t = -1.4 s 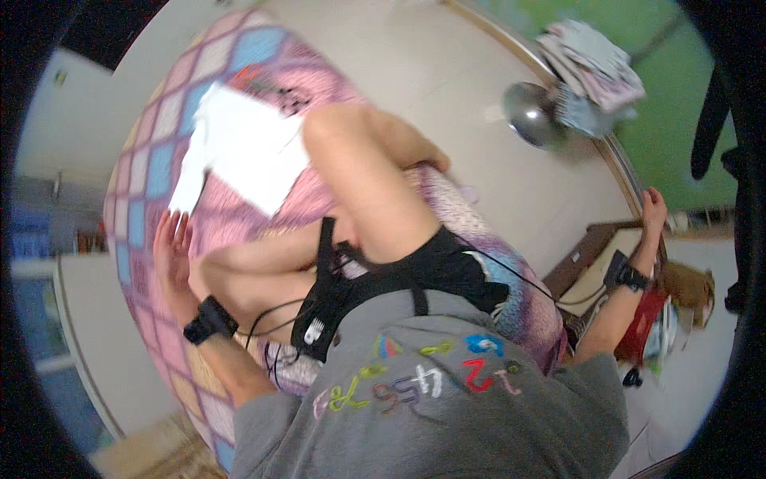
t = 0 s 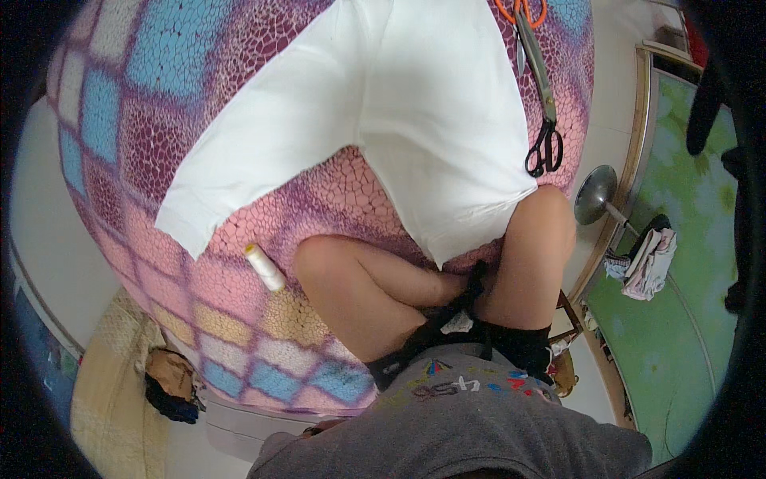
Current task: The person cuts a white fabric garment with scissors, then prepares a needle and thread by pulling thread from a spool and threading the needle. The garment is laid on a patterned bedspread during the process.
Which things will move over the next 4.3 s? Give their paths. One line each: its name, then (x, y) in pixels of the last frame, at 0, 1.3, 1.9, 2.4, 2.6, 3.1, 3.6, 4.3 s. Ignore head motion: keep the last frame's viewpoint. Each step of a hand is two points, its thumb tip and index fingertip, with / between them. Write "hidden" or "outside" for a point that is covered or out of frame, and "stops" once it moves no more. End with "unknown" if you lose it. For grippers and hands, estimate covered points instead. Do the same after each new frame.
white long-sleeved shirt: (419, 114) (429, 110) (443, 151) (445, 142) (445, 142) (445, 142) (445, 142) (440, 126)
white scalloped fabric strip: hidden (472, 196) (476, 244) (460, 237) (482, 250) (512, 396) (208, 278) (225, 260)
left hand: (376, 373)/(374, 367) (394, 205)/(380, 195) (419, 252)/(416, 239) (397, 252)/(392, 249) (270, 220)/(271, 215) (186, 221)/(189, 216) (163, 240)/(164, 229) (268, 208)/(269, 196)
right hand: (541, 341)/(534, 342) (522, 170)/(532, 157) (523, 218)/(519, 202) (507, 218)/(510, 207) (538, 232)/(541, 224) (528, 375)/(523, 353) (264, 290)/(258, 232) (677, 93)/(669, 77)

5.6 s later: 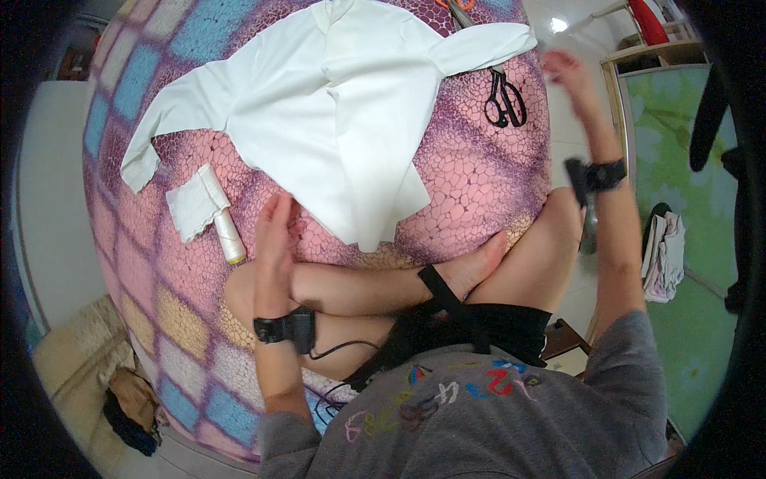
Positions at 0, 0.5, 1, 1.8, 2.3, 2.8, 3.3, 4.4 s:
white long-sleeved shirt: (335, 114) (332, 111) (379, 150) (396, 171) (399, 190) (396, 194) (391, 180) (403, 157)
left hand: (283, 191)/(282, 189) (294, 186)/(304, 190) (280, 241)/(292, 228) (326, 275)/(323, 275) (316, 278)/(321, 265) (256, 192)/(276, 201) (267, 168)/(271, 171) (201, 214)/(188, 198)
right hand: (552, 58)/(550, 57) (390, 139)/(390, 147) (535, 134)/(524, 130) (523, 197)/(528, 180) (349, 283)/(332, 256) (344, 293)/(327, 280) (347, 322)/(330, 307) (348, 318)/(330, 304)

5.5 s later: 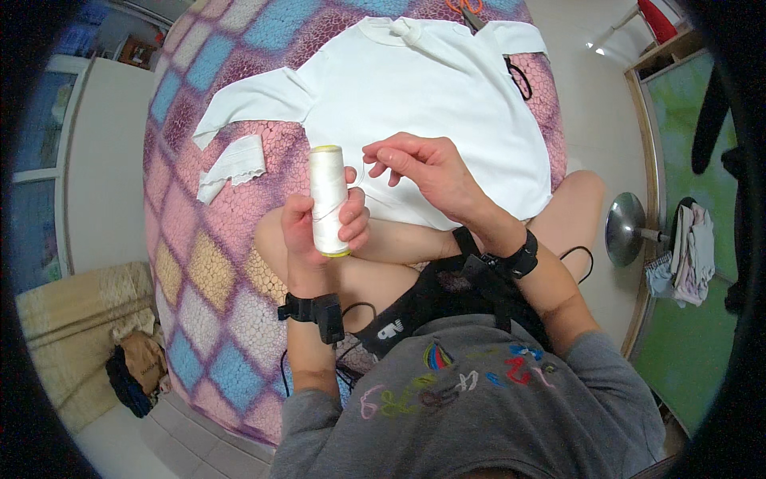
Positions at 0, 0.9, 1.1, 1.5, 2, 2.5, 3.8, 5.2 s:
spool of white thread: (328, 200) (353, 206) (361, 200) (378, 199) (349, 173) (371, 112) (380, 126) (380, 126)
sewing needle: hidden hidden hidden hidden hidden (456, 143) (407, 168) hidden
left hand: (302, 199)/(351, 173) (331, 189)/(380, 186) (341, 183)/(388, 179) (363, 181)/(409, 186) (345, 160)/(377, 151) (376, 124)/(364, 101) (390, 162)/(394, 140) (415, 182)/(420, 174)
right hand: (383, 158)/(365, 156) (405, 210)/(396, 210) (406, 215)/(392, 209) (401, 204)/(387, 170) (450, 189)/(442, 187) (509, 172)/(496, 167) (452, 184)/(449, 175) (456, 206)/(454, 206)

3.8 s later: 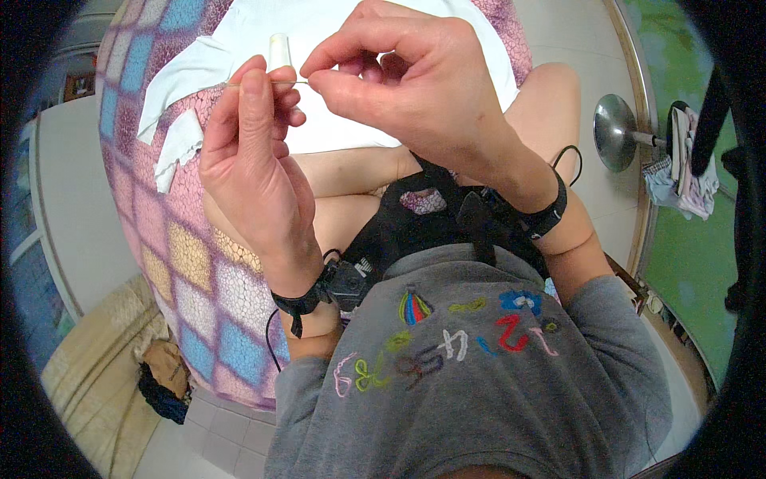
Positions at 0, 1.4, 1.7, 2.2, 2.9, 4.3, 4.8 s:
sewing needle: (275, 83) hidden hidden hidden hidden (262, 83) (255, 83)
left hand: (245, 82)/(256, 59) (300, 96)/(314, 86) (270, 106)/(285, 98) (230, 118)/(242, 107) (288, 94)/(291, 87) (285, 88)/(293, 85) (278, 87)/(287, 82)
right hand: (328, 80)/(324, 71) (364, 110)/(360, 111) (395, 97)/(394, 104) (477, 41)/(475, 53) (315, 122)/(320, 100) (318, 111)/(313, 113) (315, 119)/(316, 127)

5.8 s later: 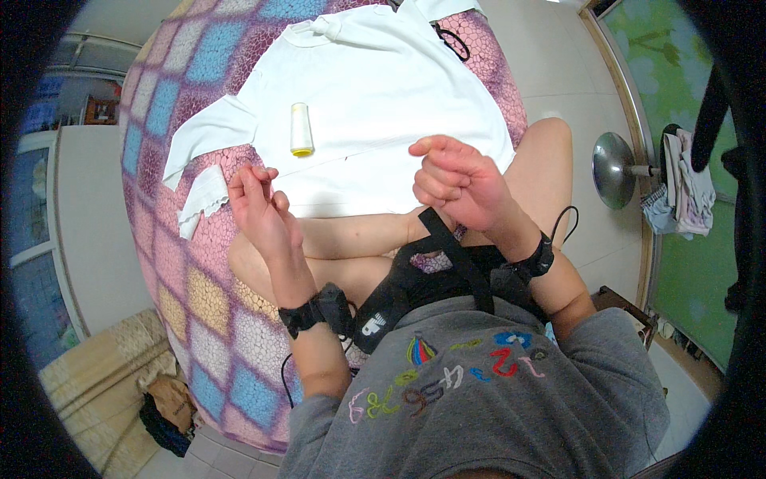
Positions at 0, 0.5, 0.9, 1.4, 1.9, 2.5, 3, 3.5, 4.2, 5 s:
sewing needle: (318, 181) (333, 191) hidden hidden hidden hidden hidden hidden hidden hidden
left hand: (242, 172)/(247, 166) (339, 209)/(346, 216) (297, 230)/(303, 234) (176, 445)/(150, 411) (191, 442)/(161, 422) (161, 339)/(177, 343) (334, 118)/(339, 120) (369, 79)/(368, 74) (354, 49)/(340, 39) (327, 36)/(317, 28)
right hand: (441, 151)/(412, 150) (461, 111)/(421, 93) (485, 148)/(426, 136) (680, 282)/(612, 302) (676, 251)/(510, 235) (567, 271)/(530, 298) (651, 161)/(631, 152) (697, 374)/(698, 370) (666, 417)/(666, 416) (635, 375)/(630, 374)

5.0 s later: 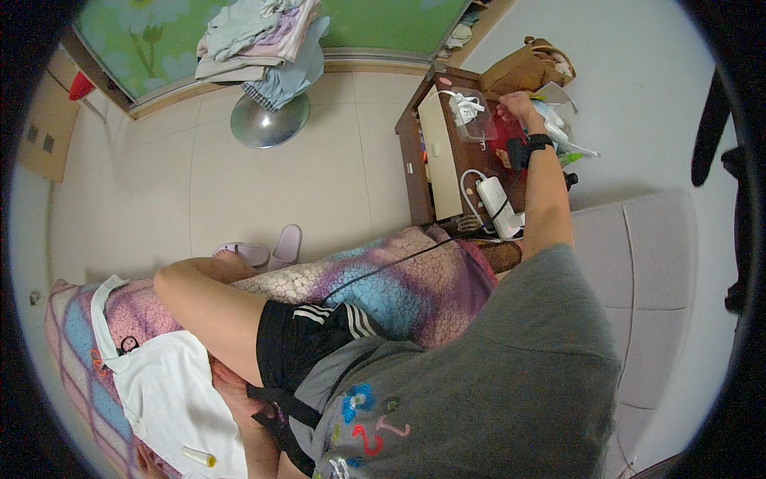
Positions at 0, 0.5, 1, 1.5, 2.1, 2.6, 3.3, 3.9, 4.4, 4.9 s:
spool of white thread: (199, 456) (199, 456) (199, 456) (199, 456) (199, 456) (190, 464) (190, 471) (208, 477) outside outside
sewing needle: hidden hidden hidden hidden hidden hidden hidden (192, 469) outside hidden
left hand: (136, 442)/(133, 438) (151, 455)/(149, 453) (165, 460)/(164, 458) outside (199, 458)/(200, 458) (188, 474)/(189, 456) outside/(184, 461) (210, 476)/(198, 469) outside outside
right hand: (500, 95)/(498, 101) (442, 100)/(445, 96) (458, 94)/(465, 86) (367, 83)/(371, 86) (204, 435)/(205, 427) (189, 460)/(180, 456) (174, 470)/(178, 471) (138, 463)/(143, 461) (87, 397)/(97, 400) (85, 387)/(97, 381)

